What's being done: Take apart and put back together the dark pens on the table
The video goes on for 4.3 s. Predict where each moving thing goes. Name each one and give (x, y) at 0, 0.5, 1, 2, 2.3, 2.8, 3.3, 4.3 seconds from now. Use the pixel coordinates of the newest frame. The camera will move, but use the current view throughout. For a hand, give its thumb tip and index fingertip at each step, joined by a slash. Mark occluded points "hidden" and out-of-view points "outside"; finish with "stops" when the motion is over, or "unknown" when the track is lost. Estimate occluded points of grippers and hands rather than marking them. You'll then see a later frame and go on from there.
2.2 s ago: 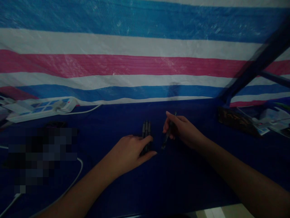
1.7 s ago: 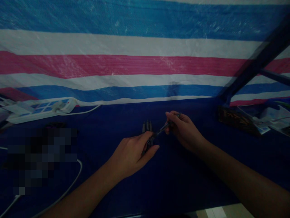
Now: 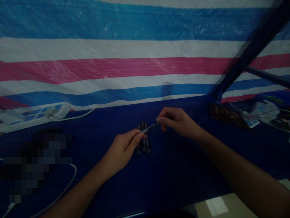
right hand: (157, 118)/(161, 122) (155, 122)/(156, 116) (155, 123)/(158, 120) (160, 113)/(165, 105) (155, 120)/(161, 120) (160, 110)/(164, 123) (159, 120)/(163, 117) (159, 117)/(173, 127)

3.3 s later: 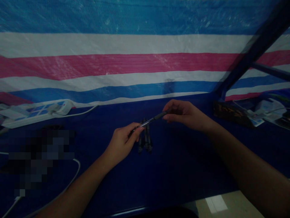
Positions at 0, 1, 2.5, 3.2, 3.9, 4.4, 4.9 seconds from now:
dark pen: (150, 122) (150, 124) (157, 133) stops
left hand: (142, 128)/(145, 132) (143, 131)/(145, 133) (158, 157)/(163, 155) (159, 158)/(164, 155) (159, 156)/(162, 159) (162, 160)/(166, 155) (162, 157)/(164, 157)
right hand: (162, 117)/(165, 114) (162, 114)/(175, 125) (156, 117)/(159, 122) stops

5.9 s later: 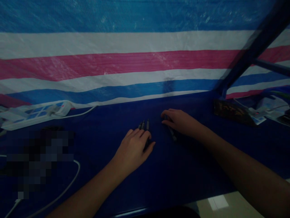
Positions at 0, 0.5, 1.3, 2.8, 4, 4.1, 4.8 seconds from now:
dark pen: (148, 131) (148, 126) (159, 128) (153, 126) stops
left hand: (153, 142)/(150, 141) (147, 139)/(145, 124) (153, 138)/(150, 132) (144, 133)/(149, 132) (142, 132)/(147, 129) stops
right hand: (162, 122)/(161, 119) (149, 125)/(166, 133) (154, 115)/(167, 133) (157, 123)/(155, 120) (157, 123)/(161, 118) (156, 122)/(160, 118) (158, 129)/(155, 114)

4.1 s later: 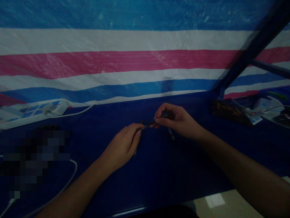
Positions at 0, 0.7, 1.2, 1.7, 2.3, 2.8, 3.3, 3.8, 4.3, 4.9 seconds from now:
dark pen: (151, 123) (151, 124) (149, 124) (149, 125) (148, 128) (152, 130) (156, 139) (158, 140) stops
left hand: (140, 131)/(145, 129) (141, 133)/(146, 128) (141, 132)/(145, 127) (141, 131)/(146, 127) (143, 134)/(146, 131) (148, 149)/(156, 140) (162, 171)/(159, 159) (162, 169)/(163, 160) (159, 166)/(162, 162) (159, 167)/(163, 160)
right hand: (154, 121)/(158, 118) (156, 129)/(153, 113) (156, 120)/(161, 125) (156, 120)/(158, 117) (156, 119)/(168, 129) (157, 110)/(165, 122) (151, 119)/(162, 127) stops

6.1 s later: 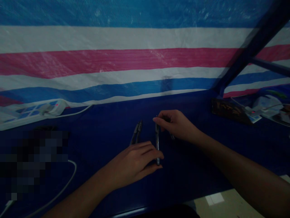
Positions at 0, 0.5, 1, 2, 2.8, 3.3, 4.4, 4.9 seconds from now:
dark pen: (157, 139) (159, 133) (164, 130) hidden (169, 133) stops
dark pen: (138, 133) (138, 133) (138, 130) (142, 132) (158, 134) (154, 133) (148, 127) (149, 123)
left hand: (161, 165)/(163, 160) (162, 165)/(169, 146) (139, 135)/(137, 130) (142, 135)/(136, 139) (150, 140)/(152, 151) (146, 135)/(148, 146) (143, 132)/(147, 130) (140, 129)/(143, 126)
right hand: (153, 118)/(159, 127) (151, 122)/(155, 125) (157, 120)/(156, 113) (150, 125)/(155, 123) (148, 126)/(163, 142) (151, 141)/(154, 136) (150, 125)/(150, 124) (153, 123)/(153, 115)

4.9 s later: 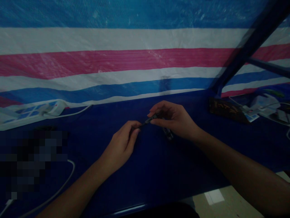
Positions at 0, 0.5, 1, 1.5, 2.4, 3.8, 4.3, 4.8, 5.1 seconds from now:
dark pen: (147, 122) (147, 120) (145, 128) (145, 131) (144, 131) (154, 136) (154, 135) stops
left hand: (138, 129)/(141, 126) (140, 131)/(141, 126) (142, 134)/(141, 129) (143, 134)/(142, 129) (143, 135)/(145, 131) (156, 160)/(161, 154) (156, 158)/(161, 152) (157, 159)/(162, 149) (158, 160)/(161, 146)
right hand: (150, 122)/(151, 114) (151, 118)/(154, 111) (144, 128)/(151, 124) (146, 126)/(154, 132) (146, 126)/(158, 135) (149, 117)/(157, 126) (149, 116)/(157, 126) (148, 120)/(155, 127) (149, 117)/(156, 125)

